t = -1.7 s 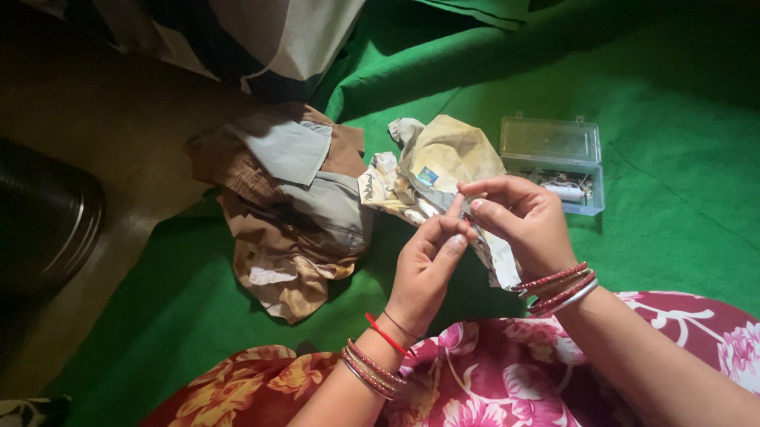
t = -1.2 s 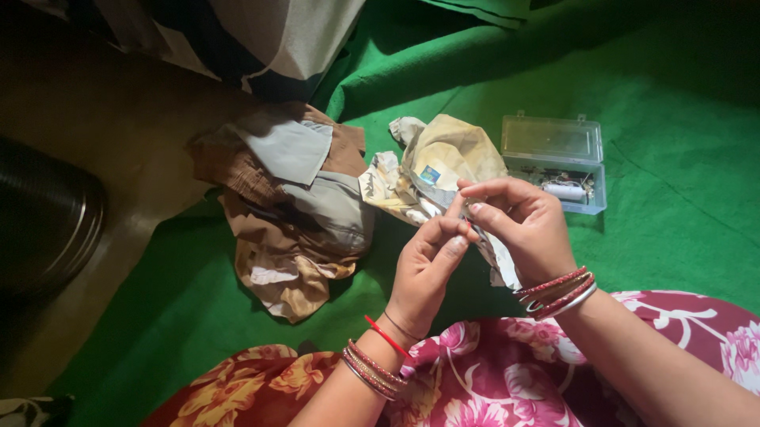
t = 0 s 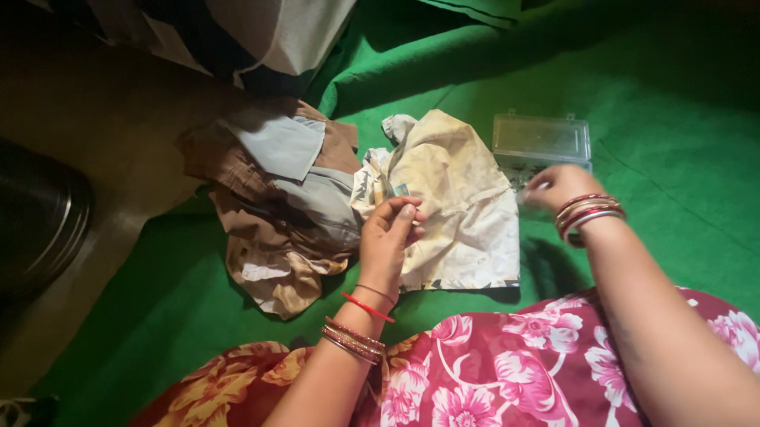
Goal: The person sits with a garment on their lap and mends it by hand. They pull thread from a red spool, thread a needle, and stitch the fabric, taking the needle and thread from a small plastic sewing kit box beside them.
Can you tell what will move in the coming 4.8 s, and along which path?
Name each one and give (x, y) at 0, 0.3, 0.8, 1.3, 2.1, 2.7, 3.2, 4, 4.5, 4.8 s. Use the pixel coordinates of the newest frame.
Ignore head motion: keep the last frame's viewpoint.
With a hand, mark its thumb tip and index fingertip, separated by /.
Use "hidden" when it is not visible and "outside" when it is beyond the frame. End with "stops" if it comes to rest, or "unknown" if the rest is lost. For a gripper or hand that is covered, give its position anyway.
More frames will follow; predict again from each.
sewing needle with thread: (416, 213) (409, 220) (400, 213) (387, 212) (366, 202) (441, 214) stops
left hand: (408, 208)/(416, 205) (398, 206)/(405, 203) (385, 201)/(389, 196) (373, 200)/(376, 196) (351, 192)/(352, 187) (447, 226)/(441, 214) (436, 220)/(438, 218) (438, 227)/(435, 218) (435, 222)/(436, 221) (439, 226)/(438, 221)
right hand: (529, 200)/(532, 188) (524, 215)/(533, 209) (417, 257)/(410, 250) (417, 258)/(413, 254) (432, 243)/(430, 243) (453, 210)/(443, 208) (452, 210)/(442, 209) stops

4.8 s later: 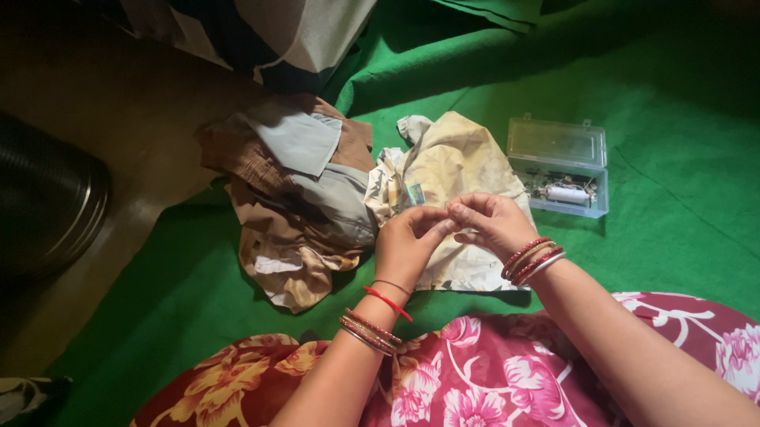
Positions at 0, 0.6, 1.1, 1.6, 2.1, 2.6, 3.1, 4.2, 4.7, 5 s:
cream patterned shirt: (457, 197) (457, 197) (457, 197) (457, 197) (457, 197) (457, 197) (448, 197) (445, 176) (438, 185) (431, 190)
sewing needle with thread: (450, 213) (450, 214) (449, 211) (423, 214) (432, 230) (435, 220) hidden hidden hidden hidden
left hand: (449, 223)/(448, 218) (451, 224)/(446, 219) (441, 213)/(442, 211) (423, 216)/(422, 215) (433, 228)/(431, 225) (431, 217)/(431, 216) (402, 238)/(382, 236) (381, 192)/(372, 193) (408, 194)/(398, 215) (378, 187)/(368, 215)
right hand: (457, 207)/(450, 209) (458, 207)/(450, 209) (462, 204)/(457, 209) (589, 161)/(589, 165) (583, 200)/(587, 197) (448, 228)/(446, 214) (482, 225)/(484, 218) (451, 214)/(447, 210) (453, 214)/(449, 217) (451, 221)/(451, 229)

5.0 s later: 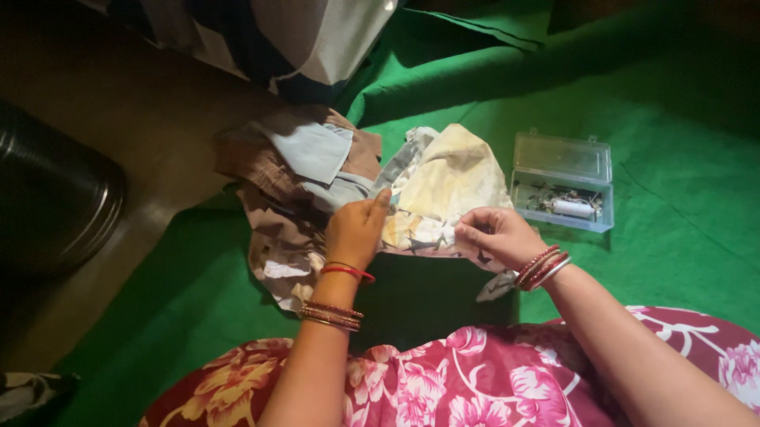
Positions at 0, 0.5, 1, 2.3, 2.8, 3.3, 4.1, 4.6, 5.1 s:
white thread spool: (572, 208) (572, 208) (572, 208) (572, 208) (572, 208) (572, 208) (571, 200) (535, 192) (535, 192)
sewing needle with thread: hidden hidden hidden hidden hidden (457, 226) (441, 229) (441, 225) (440, 218)
left hand: (390, 194)/(379, 222) (407, 221)/(387, 224) (378, 209)/(366, 200) (352, 208)/(341, 194) (384, 208)/(367, 186) (460, 232)/(454, 231) (454, 227)/(450, 226) (454, 223)/(451, 219) (448, 222)/(449, 212)
right hand: (460, 230)/(460, 238) (453, 237)/(457, 235) (490, 239)/(488, 222) (516, 230)/(515, 209) (518, 202)/(510, 193) (467, 230)/(459, 223) (564, 195)/(565, 190) (599, 208)/(606, 195) (597, 199)/(606, 186)

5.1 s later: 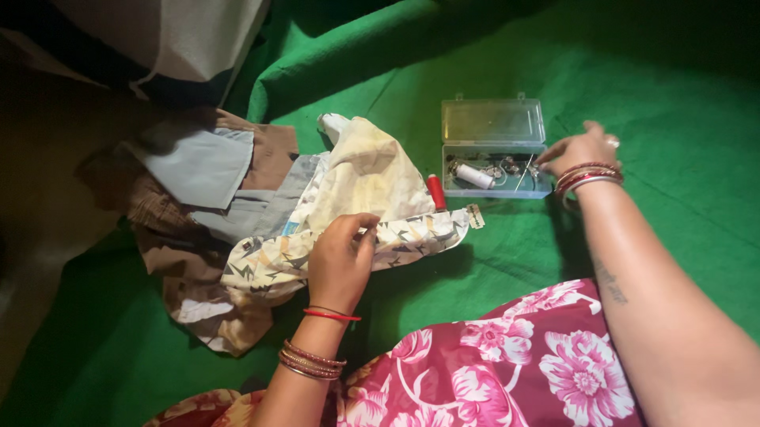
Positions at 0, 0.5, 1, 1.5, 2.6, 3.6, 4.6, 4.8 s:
right hand: (534, 173)/(541, 158) (503, 190)/(523, 159) (503, 191)/(529, 161) (503, 191)/(524, 155) (525, 162)/(531, 154) (496, 188)/(494, 174) (500, 159)/(501, 153) (501, 155)/(499, 150)

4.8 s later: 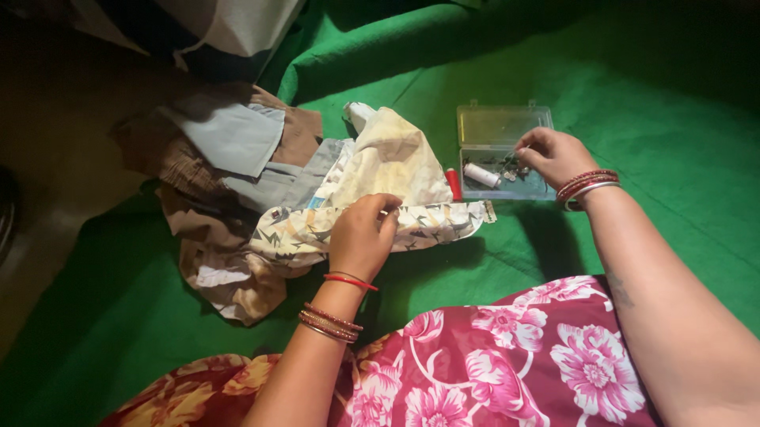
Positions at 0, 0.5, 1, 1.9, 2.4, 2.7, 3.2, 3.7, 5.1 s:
red thread spool: (452, 185) (452, 185) (452, 185) (452, 185) (452, 185) (459, 189) (433, 198) (399, 192) (346, 188)
sewing needle with thread: (386, 212) (384, 210) (370, 207) (383, 205) hidden hidden hidden hidden hidden
left hand: (395, 215)/(396, 205) (393, 213)/(394, 204) (378, 205)/(378, 195) (385, 209)/(388, 193) (400, 215)/(405, 199) (398, 210)/(401, 194) (425, 213)/(413, 193) (377, 195)/(395, 202) (325, 186)/(340, 189)
right hand: (521, 154)/(519, 150) (536, 168)/(533, 140) (462, 174)/(458, 159) (476, 168)/(472, 160) (461, 196)/(452, 174) (463, 192)/(454, 174) (443, 207)/(437, 185) (415, 227)/(403, 212) (551, 144)/(552, 138)

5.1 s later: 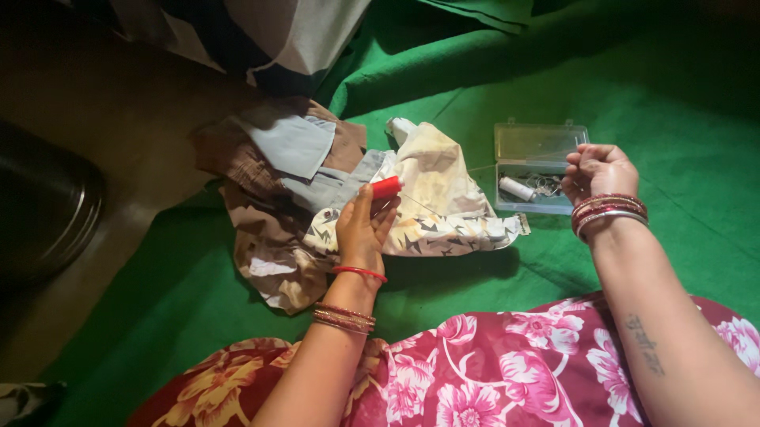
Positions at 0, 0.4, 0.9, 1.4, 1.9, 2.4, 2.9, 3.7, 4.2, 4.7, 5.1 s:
red thread spool: (384, 189) (371, 181) (420, 188) (399, 181) (377, 176) (447, 197) (476, 185) (504, 174) (512, 170) (529, 168) hidden
left hand: (364, 186)/(377, 190) (352, 182)/(372, 179) (403, 181)/(414, 180) (375, 177)/(399, 178) (355, 173)/(374, 173) (437, 203)/(436, 197) (434, 212)/(442, 217) (418, 211)/(424, 217) (405, 201)/(412, 208) (392, 203)/(398, 207) (360, 194)/(365, 195)
right hand: (583, 155)/(585, 149) (575, 160)/(570, 158) (454, 203)/(448, 171) (517, 201)/(516, 192) (593, 185)/(598, 171) (450, 212)/(443, 188) (487, 181)/(473, 176) (523, 170)/(492, 151) (523, 154)/(520, 158) (534, 157)/(525, 150) (541, 152)/(541, 154)

